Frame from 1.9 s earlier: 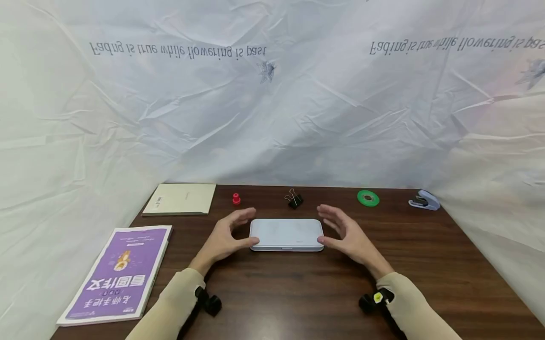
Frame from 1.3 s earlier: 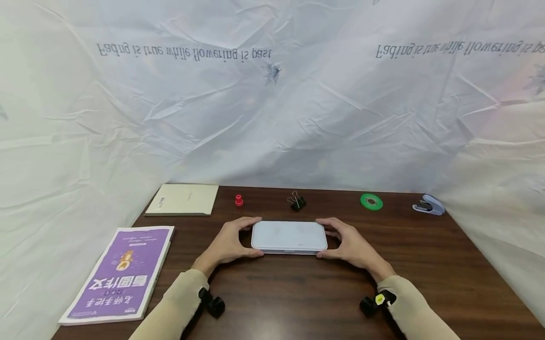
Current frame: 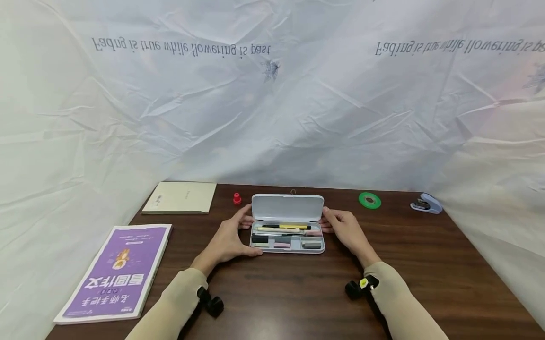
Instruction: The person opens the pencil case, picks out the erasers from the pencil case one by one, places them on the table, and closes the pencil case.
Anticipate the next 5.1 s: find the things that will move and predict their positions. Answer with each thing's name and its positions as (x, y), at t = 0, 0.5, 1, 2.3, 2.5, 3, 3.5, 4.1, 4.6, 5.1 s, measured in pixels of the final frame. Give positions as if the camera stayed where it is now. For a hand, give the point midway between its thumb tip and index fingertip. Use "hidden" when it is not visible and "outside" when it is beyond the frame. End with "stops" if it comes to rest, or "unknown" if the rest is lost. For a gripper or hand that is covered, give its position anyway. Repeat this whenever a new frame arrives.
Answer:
salmon pink eraser: (314, 233) (314, 233) (314, 233) (342, 213) (361, 210) (381, 220) (382, 227) stops
right hand: (323, 214) (323, 216) (321, 219) (346, 215) (366, 213) (386, 224) (384, 231) (378, 214) (340, 207) (314, 215)

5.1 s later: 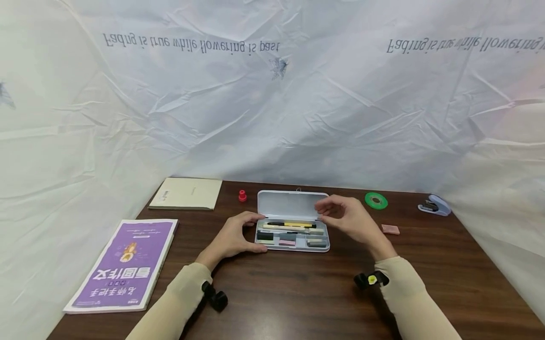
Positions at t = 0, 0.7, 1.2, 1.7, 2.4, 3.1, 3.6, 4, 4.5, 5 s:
white eraser: (317, 232) (315, 231) (316, 226) (335, 209) (397, 211) (395, 238) (396, 244) stops
right hand: (320, 215) (313, 232) (316, 229) (336, 213) (399, 215) (397, 241) (396, 248) (385, 226) (349, 219) (323, 234)

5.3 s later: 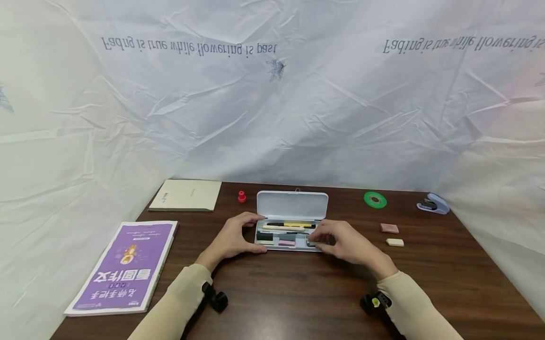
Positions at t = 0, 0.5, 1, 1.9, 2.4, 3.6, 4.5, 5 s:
gray eraser: (315, 242) (319, 235) (350, 209) (356, 228) stops
cream white eraser: hidden hidden (314, 241) (314, 241) (314, 241) (314, 241) (314, 240) (330, 226)
right hand: (314, 246) (321, 239) (355, 213) (357, 232) (358, 230) (316, 240) (314, 244) (330, 230)

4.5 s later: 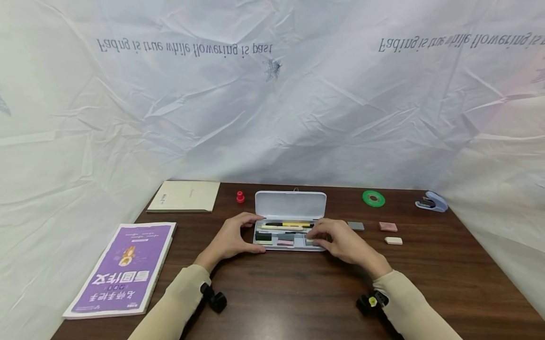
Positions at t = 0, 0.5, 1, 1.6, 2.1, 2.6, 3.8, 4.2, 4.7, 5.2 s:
cream white eraser: (313, 240) (327, 226) (358, 210) (361, 226) (358, 233) (360, 239) stops
right hand: (312, 243) (328, 229) (362, 213) (365, 227) (361, 236) (361, 242) (323, 204) (300, 206) (287, 227) (284, 239)

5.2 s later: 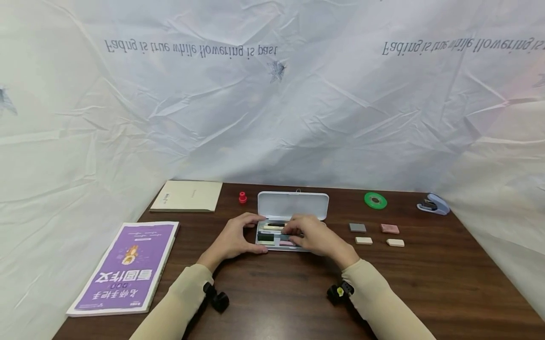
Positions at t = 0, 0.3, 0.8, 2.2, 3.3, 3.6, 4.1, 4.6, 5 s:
blue-gray eraser: (288, 238) (288, 238) (294, 226) (390, 219) (403, 258) stops
right hand: (286, 239) (287, 241) (296, 229) (393, 223) (408, 267) (403, 261) (372, 247) (330, 237) (307, 233)

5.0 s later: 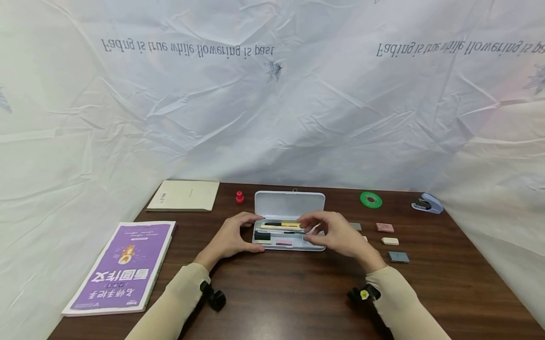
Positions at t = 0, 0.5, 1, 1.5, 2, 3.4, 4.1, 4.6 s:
light pink eraser: (284, 242) (284, 242) (283, 242) (286, 239) (295, 232) (363, 246) (362, 254) (363, 254)
right hand: (303, 232) (284, 240) (278, 246) (282, 244) (292, 237) (360, 250) (362, 256) (363, 247)

